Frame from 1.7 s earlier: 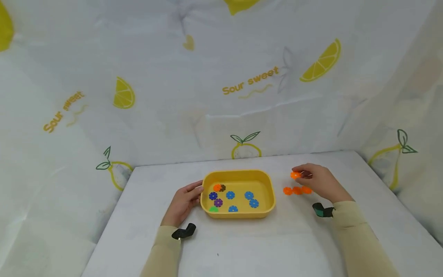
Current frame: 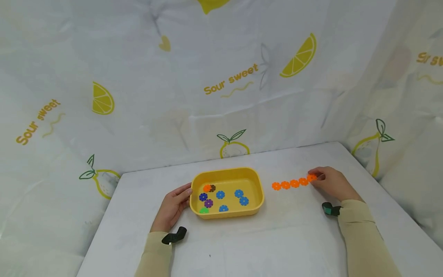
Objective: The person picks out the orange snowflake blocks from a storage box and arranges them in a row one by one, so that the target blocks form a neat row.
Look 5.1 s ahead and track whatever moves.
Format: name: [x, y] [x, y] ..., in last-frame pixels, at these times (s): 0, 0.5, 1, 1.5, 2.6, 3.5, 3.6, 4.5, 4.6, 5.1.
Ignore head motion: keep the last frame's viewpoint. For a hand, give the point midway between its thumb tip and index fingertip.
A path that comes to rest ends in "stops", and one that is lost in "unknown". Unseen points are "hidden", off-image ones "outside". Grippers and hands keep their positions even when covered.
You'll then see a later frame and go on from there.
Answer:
orange snowflake block: [207, 189] [207, 189] [207, 189] [207, 189] [203, 188] [220, 175] [226, 172] [287, 171] [294, 171] [315, 171]
right hand: [317, 180] [319, 179] [263, 170] [213, 187] [207, 190] [224, 178] [229, 176] [290, 172] [298, 172] [320, 173]

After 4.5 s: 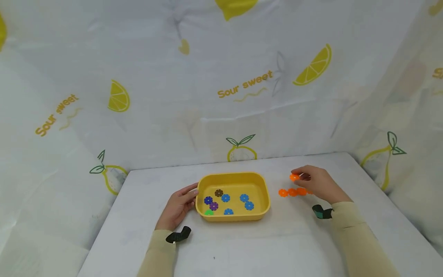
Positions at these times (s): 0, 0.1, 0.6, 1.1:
orange snowflake block: [295, 178] [303, 178] [324, 180] [329, 184]
right hand: [299, 179] [306, 179] [329, 182] [336, 186]

